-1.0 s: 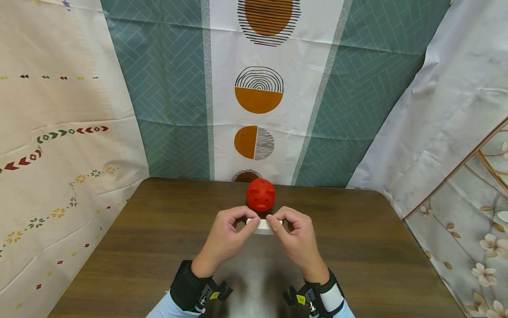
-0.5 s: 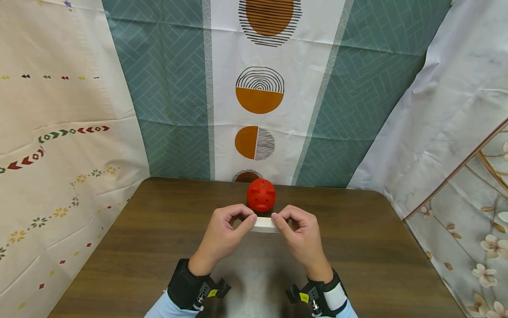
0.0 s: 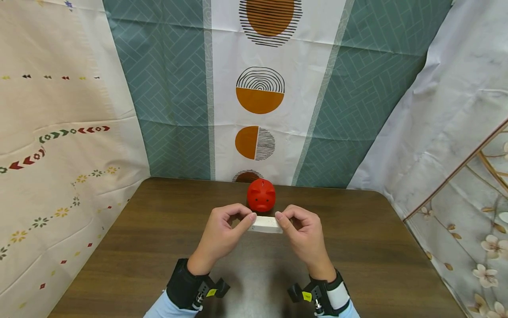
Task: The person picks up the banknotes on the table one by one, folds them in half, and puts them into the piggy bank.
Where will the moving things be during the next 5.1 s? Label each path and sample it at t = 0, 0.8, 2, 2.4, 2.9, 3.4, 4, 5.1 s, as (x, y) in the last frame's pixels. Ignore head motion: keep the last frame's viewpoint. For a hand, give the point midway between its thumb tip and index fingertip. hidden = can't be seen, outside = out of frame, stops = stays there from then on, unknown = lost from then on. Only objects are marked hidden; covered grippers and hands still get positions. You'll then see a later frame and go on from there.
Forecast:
folded pale banknote: (265, 224) (265, 229) (266, 211) (263, 214) (266, 223) stops
right hand: (275, 220) (268, 226) (262, 216) (262, 217) (267, 219) (264, 223) (270, 219) (273, 222)

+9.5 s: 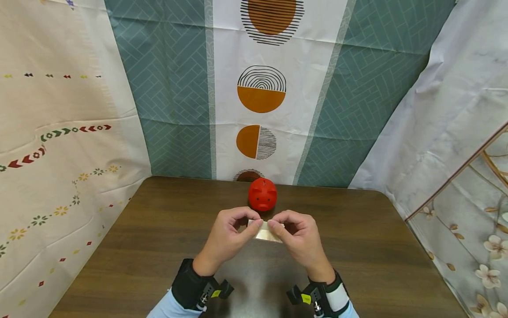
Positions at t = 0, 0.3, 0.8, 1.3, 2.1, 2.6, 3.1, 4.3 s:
right hand: (268, 226) (267, 227) (266, 228) (275, 224) (282, 221) (279, 224) (268, 225) (267, 226)

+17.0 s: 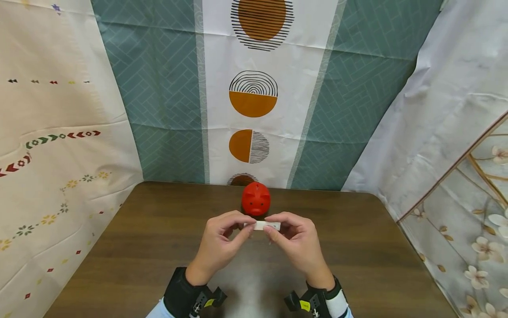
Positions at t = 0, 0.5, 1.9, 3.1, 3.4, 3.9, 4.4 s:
folded pale banknote: (262, 225) (259, 224) (260, 180) (257, 186) hidden hidden hidden
left hand: (252, 227) (249, 225) (252, 193) stops
right hand: (264, 226) (264, 226) (264, 178) (255, 185) (253, 186) (251, 187) (254, 190)

